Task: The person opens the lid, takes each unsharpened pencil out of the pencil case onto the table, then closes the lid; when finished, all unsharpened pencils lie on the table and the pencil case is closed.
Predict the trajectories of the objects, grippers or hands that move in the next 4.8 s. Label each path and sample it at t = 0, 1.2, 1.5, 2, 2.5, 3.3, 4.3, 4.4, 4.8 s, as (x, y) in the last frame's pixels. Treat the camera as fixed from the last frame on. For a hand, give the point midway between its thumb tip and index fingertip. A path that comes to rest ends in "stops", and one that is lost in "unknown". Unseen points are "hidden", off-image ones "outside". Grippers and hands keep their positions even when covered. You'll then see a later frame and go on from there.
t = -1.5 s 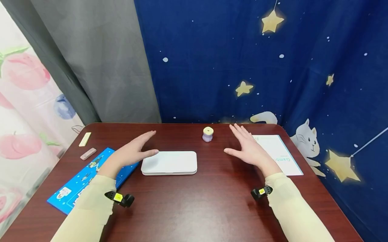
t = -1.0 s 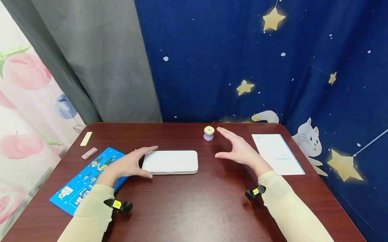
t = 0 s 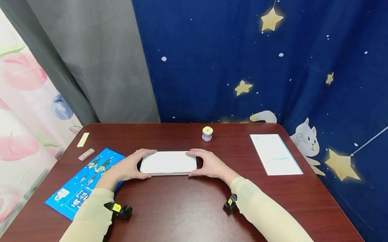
white hinged pencil case: (169, 163) (169, 163) (169, 163) (169, 163) (168, 162) (169, 163) (170, 155) stops
left hand: (151, 164) (151, 163) (150, 163) (149, 161) (149, 161) (147, 158) (144, 155) stops
right hand: (184, 165) (184, 164) (184, 164) (184, 164) (184, 163) (184, 157) (190, 143) (190, 144) (191, 146)

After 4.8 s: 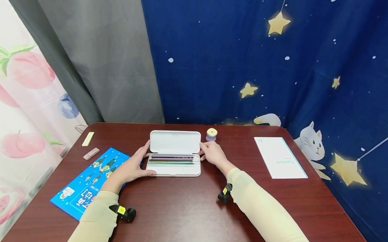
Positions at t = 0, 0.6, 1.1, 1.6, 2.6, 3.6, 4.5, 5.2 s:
black patterned pencil: (173, 158) (173, 158) (173, 158) (173, 158) (173, 158) (174, 159) (175, 156) (210, 145)
right hand: (195, 147) (195, 149) (195, 149) (196, 150) (189, 157) (186, 161) (191, 154) (221, 147)

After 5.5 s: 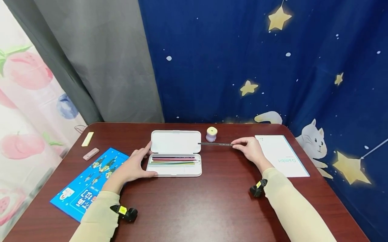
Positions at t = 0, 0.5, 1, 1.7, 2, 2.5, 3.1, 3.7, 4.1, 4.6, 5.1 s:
green pencil: (173, 163) (173, 163) (173, 163) (173, 163) (173, 163) (173, 163) (173, 163) (173, 163) (173, 162) (176, 160) (186, 152)
right hand: (229, 145) (233, 146) (232, 145) (232, 146) (232, 146) (222, 134) (193, 152) (186, 160) (185, 161) (186, 158) (200, 150)

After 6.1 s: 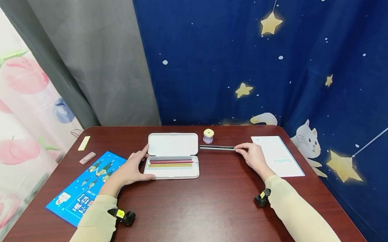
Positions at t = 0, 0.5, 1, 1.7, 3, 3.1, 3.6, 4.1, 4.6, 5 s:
right hand: (232, 150) (230, 151) (231, 152) (230, 151) (195, 154) (190, 157) (182, 162) (181, 163) (181, 163) (191, 156)

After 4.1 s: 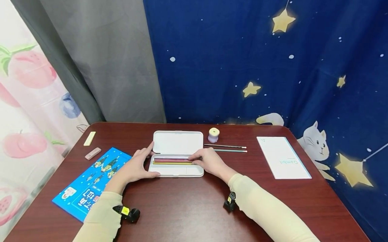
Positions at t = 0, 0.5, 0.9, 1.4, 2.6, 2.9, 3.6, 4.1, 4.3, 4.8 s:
pink pencil: (175, 160) (176, 159) (183, 155) (212, 151) (225, 156) stops
right hand: (186, 162) (186, 161) (196, 155) (221, 152) (233, 156) (233, 156) (233, 154) (215, 149) (201, 154) (188, 160)

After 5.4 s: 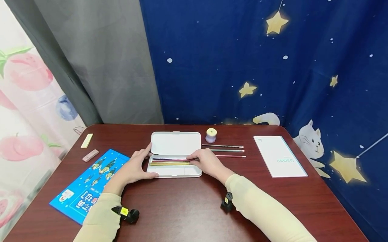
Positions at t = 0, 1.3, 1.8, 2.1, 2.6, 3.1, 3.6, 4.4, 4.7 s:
red pencil: (173, 161) (215, 155) (223, 157) (224, 159) stops
right hand: (184, 161) (225, 157) (231, 159) (233, 160) (233, 160) (233, 160) (227, 148) (190, 157) (185, 160)

